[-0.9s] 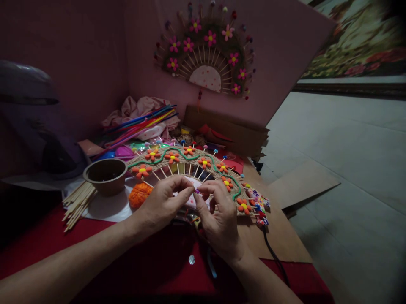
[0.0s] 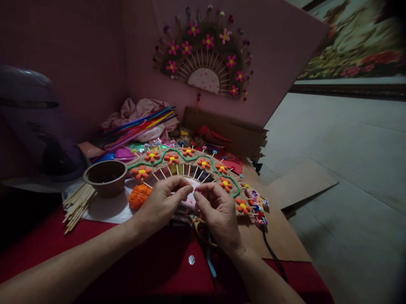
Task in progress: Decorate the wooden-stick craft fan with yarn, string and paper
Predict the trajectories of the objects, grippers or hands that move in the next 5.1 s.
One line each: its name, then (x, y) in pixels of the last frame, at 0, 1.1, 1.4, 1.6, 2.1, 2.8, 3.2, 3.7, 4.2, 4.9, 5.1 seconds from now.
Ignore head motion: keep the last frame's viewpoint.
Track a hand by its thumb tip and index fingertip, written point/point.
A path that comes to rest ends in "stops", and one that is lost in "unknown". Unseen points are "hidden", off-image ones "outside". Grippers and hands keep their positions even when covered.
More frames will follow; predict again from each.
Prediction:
thin orange yarn strand with small beads: (193, 189) (192, 185) (190, 185) (190, 185) (192, 184) (201, 186) (198, 189) (207, 197) (208, 194) (210, 188) (210, 188)
left hand: (196, 186)/(192, 194) (188, 174)/(188, 184) (191, 178)/(190, 187) (188, 175)/(185, 185) (179, 164)/(177, 169) (199, 190)/(202, 188) (204, 193)/(201, 200) (206, 203)/(198, 209) (202, 200)/(199, 205) (199, 195)/(199, 202) (198, 196)/(200, 202)
right hand: (195, 193)/(196, 192) (201, 186)/(192, 192) (192, 193)/(189, 198) (194, 194)/(192, 203) (202, 192)/(198, 201) (209, 184)/(207, 184) (202, 189)/(200, 190) (220, 176)/(220, 180) (224, 175)/(227, 177) (228, 173)/(230, 173) (229, 173)/(230, 174)

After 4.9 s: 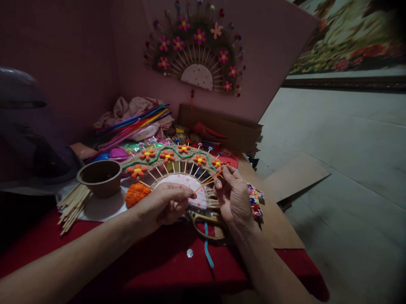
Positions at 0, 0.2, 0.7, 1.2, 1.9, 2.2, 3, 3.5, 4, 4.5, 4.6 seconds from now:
thin orange yarn strand with small beads: (206, 183) (205, 183) (206, 183) (205, 183) (195, 190) (189, 183) (192, 183) stops
left hand: (194, 190)/(195, 197) (193, 191)/(195, 197) (195, 191)/(194, 198) (195, 187)/(193, 197) (185, 177)/(186, 186) (189, 179)/(185, 188) (189, 182)/(188, 187) (193, 184)/(190, 190) (190, 185)/(187, 190) (187, 183)/(183, 187) (187, 182)/(182, 188)
right hand: (222, 168)/(225, 168) (223, 168)/(224, 169) (222, 168)/(223, 168) (218, 169)/(219, 171) (217, 171)/(209, 171) (193, 188)/(185, 185) (196, 180)/(197, 189) (196, 181)/(196, 190) (197, 181)/(196, 186) stops

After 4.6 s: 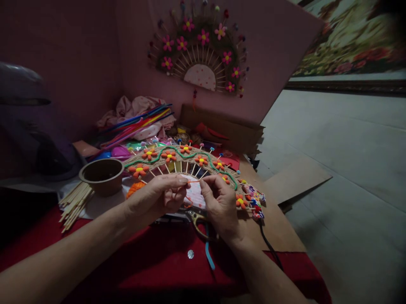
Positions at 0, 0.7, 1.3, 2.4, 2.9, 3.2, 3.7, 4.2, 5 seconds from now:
thin orange yarn strand with small beads: (194, 182) (186, 189) (193, 198) (191, 187) stops
left hand: (190, 183)/(185, 188) (190, 182)/(188, 188) (191, 210)/(188, 210) (191, 182)/(186, 187) (197, 189)/(189, 193) (200, 189)/(190, 195) (196, 186)/(190, 192) (196, 185)/(193, 191) (192, 191)/(191, 196)
right hand: (201, 183)/(199, 187) (191, 197)/(185, 198) (197, 191)/(192, 195) (199, 186)/(195, 192) (193, 190)/(192, 194) (195, 189)/(192, 192) (196, 189)/(194, 193) (195, 191)/(193, 189) (195, 192)/(192, 194)

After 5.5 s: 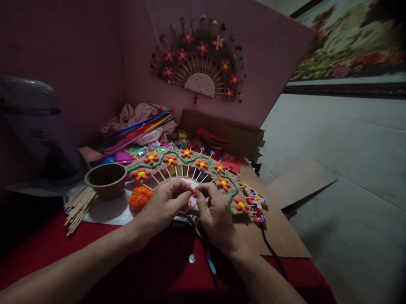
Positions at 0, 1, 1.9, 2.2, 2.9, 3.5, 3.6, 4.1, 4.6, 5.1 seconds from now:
left hand: (195, 193)/(194, 197) (194, 193)/(194, 196) (198, 193)/(197, 193) (189, 195)/(190, 199) (195, 192)/(190, 197) (193, 183)/(195, 187) (195, 186)/(196, 188) (199, 193)/(191, 199) (195, 192)/(188, 200) (199, 193)/(194, 198)
right hand: (199, 192)/(194, 192) (197, 191)/(199, 197) (197, 192)/(195, 193) (195, 193)/(198, 199) (199, 187)/(198, 192) (196, 187)/(197, 198) (195, 188)/(196, 200) (198, 184)/(202, 202) (204, 180)/(203, 195) (201, 182)/(201, 198)

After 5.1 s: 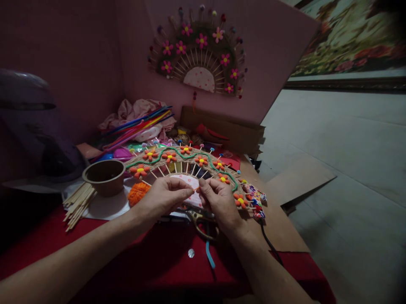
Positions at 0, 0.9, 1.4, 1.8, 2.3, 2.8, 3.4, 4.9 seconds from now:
thin orange yarn strand with small beads: (197, 189) (190, 183) (192, 184) (192, 185) (192, 186) (192, 187) (196, 186) (193, 187)
left hand: (198, 189)/(192, 194) (185, 176)/(178, 184) (190, 180)/(189, 188) (191, 186)/(186, 192) stops
right hand: (199, 178)/(200, 194) (220, 169)/(212, 171) (194, 184)/(194, 189) (197, 182)/(197, 186) (195, 185)/(195, 188) (193, 188)/(193, 191) (204, 177)/(198, 183) (195, 187)/(194, 191)

